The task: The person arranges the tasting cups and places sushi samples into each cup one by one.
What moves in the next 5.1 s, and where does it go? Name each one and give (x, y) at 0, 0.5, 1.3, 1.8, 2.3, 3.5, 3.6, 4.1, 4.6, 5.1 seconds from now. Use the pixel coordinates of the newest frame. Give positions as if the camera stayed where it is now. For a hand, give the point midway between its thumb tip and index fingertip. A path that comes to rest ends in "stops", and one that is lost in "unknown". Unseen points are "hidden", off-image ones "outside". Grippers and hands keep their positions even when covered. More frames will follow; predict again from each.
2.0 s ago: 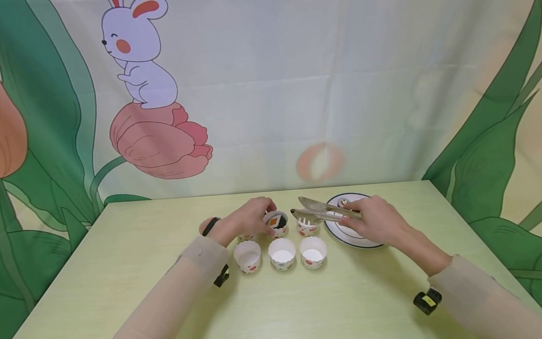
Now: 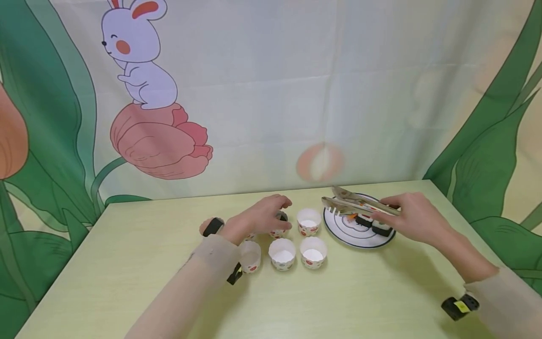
metal serving tongs: (362, 204) (376, 207) (389, 212) (399, 214) (403, 218) (409, 222) (409, 222) (411, 221) (409, 218) (409, 214)
left hand: (283, 209) (287, 210) (294, 212) (296, 212) (297, 211) stops
right hand: (357, 207) (369, 209) (383, 213) (392, 215) (396, 217) (401, 226) (402, 227) (404, 225) (404, 225) (405, 219)

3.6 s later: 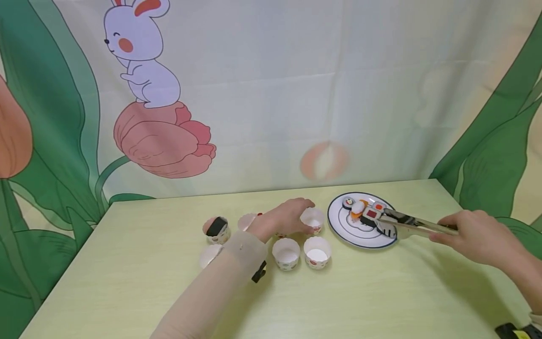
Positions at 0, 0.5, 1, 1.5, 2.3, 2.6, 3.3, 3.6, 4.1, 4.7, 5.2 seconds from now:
metal serving tongs: (415, 223) (417, 222) (415, 219) (415, 215) (395, 214) (382, 212) (364, 213) (360, 212) (352, 212) (345, 213) (342, 213)
sushi roll with green center: (387, 226) (388, 224) (386, 222) (386, 218) (363, 217) (350, 215) (332, 215) (328, 214) (320, 214) (314, 215) (312, 216)
right hand: (408, 228) (410, 227) (411, 227) (412, 220) (388, 221) (377, 219) (362, 218) (358, 216) (351, 218) (344, 216) (341, 217)

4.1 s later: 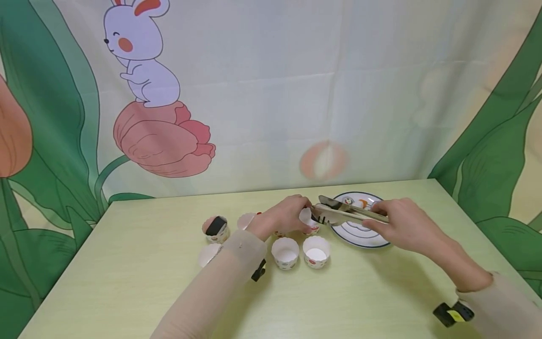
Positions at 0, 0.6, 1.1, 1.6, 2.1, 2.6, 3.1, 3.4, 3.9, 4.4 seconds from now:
metal serving tongs: (351, 212) (344, 212) (341, 213) (339, 213) (339, 212) (346, 211) (351, 211) (354, 211) (359, 209) (363, 209)
left hand: (302, 213) (302, 213) (301, 215) (301, 216) (302, 214) (302, 214) (302, 212) (300, 210) (293, 208) (284, 208)
right hand: (350, 218) (343, 216) (340, 217) (339, 218) (339, 217) (344, 215) (348, 216) (351, 215) (355, 212) (358, 214)

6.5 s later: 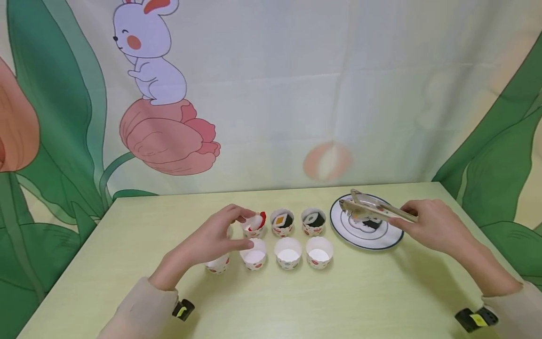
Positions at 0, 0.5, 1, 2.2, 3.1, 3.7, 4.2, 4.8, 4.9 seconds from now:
metal serving tongs: (380, 208) (386, 207) (392, 208) (403, 212) (405, 220) (405, 221) (406, 221) (404, 214) (402, 214)
sushi roll with dark red center: (373, 220) (373, 220) (373, 220) (373, 220) (373, 220) (373, 219) (374, 217) (370, 210) (367, 209)
left hand: (250, 224) (234, 233) (224, 240) (218, 245) stops
right hand: (374, 213) (378, 213) (383, 214) (394, 216) (396, 225) (397, 227) (398, 228) (397, 221) (395, 221)

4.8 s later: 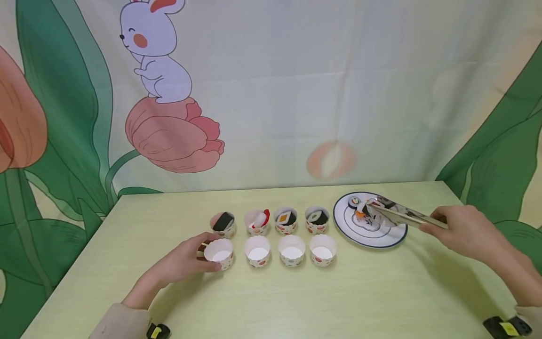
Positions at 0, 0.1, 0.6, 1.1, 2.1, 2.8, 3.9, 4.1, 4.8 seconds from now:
metal serving tongs: (408, 213) (406, 213) (395, 212) (388, 212) (371, 212) (361, 212) (338, 212) (333, 213) (318, 216)
sushi roll with dark red center: (373, 208) (371, 208) (359, 207) (351, 207) (334, 208) (323, 209) (299, 210) (294, 212) (281, 216)
right hand: (400, 220) (399, 220) (390, 218) (382, 218) (367, 217) (358, 217) (339, 218) (335, 219) (323, 220)

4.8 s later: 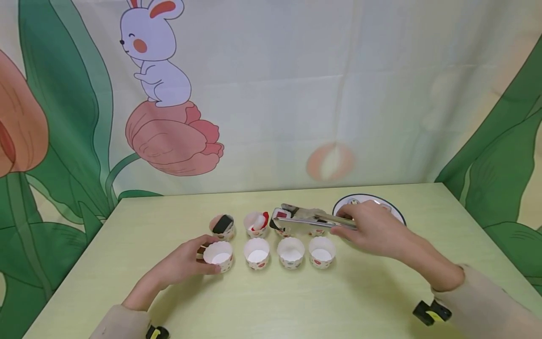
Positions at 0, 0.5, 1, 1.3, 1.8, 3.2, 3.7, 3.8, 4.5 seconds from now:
metal serving tongs: (317, 218) (305, 222) (294, 225) (287, 229) (277, 235) (252, 244) stops
sushi roll with dark red center: (280, 218) (268, 224) (258, 228) (252, 232) (242, 238) (220, 248) (218, 249) (217, 249) (217, 254)
right hand: (321, 222) (311, 223) (301, 227) (296, 230) (286, 233) (267, 242) stops

